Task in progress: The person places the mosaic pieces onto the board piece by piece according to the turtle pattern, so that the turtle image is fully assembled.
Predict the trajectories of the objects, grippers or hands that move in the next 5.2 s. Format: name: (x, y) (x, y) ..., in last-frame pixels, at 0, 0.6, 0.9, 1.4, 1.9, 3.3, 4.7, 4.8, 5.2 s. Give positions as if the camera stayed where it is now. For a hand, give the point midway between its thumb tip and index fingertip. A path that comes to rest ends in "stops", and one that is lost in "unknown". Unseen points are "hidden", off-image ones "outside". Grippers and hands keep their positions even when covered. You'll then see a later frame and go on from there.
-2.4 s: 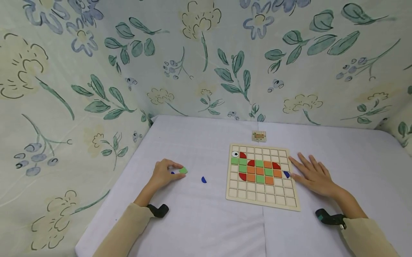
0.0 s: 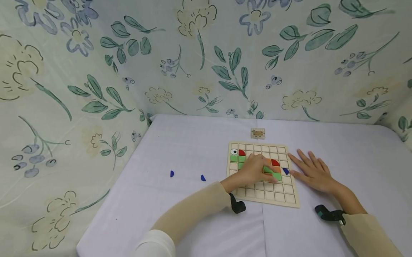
left hand: (282, 178) (284, 180) (284, 180) (284, 181) (283, 179) (190, 167) (175, 176) (175, 175) (178, 173)

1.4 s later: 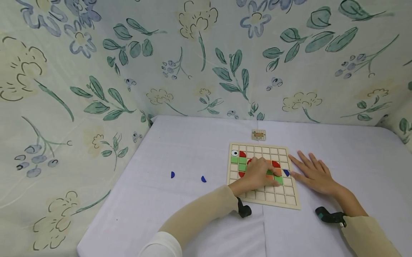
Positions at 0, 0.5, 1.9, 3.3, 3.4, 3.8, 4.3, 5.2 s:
blue semicircle tile: (173, 175) (173, 175) (173, 175) (172, 176) (173, 176) (176, 172) (192, 169) (245, 183)
left hand: (284, 182) (283, 180) (191, 168) (175, 177) (176, 176) (178, 173) (195, 171) (249, 185)

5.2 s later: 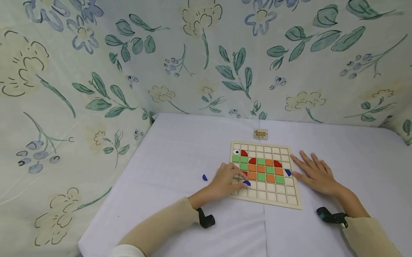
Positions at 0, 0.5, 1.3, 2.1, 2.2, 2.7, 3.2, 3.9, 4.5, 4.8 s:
left hand: (251, 185) (258, 187) (257, 188) (220, 175) (215, 177) (207, 180) (209, 180) stops

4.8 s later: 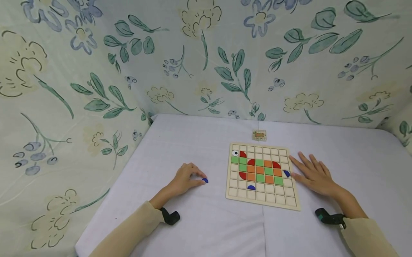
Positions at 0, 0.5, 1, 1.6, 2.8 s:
blue semicircle tile: (205, 180) (222, 176) (257, 181) (271, 187) (272, 190)
left hand: (209, 181) (226, 178) (260, 183) (276, 188) (276, 193)

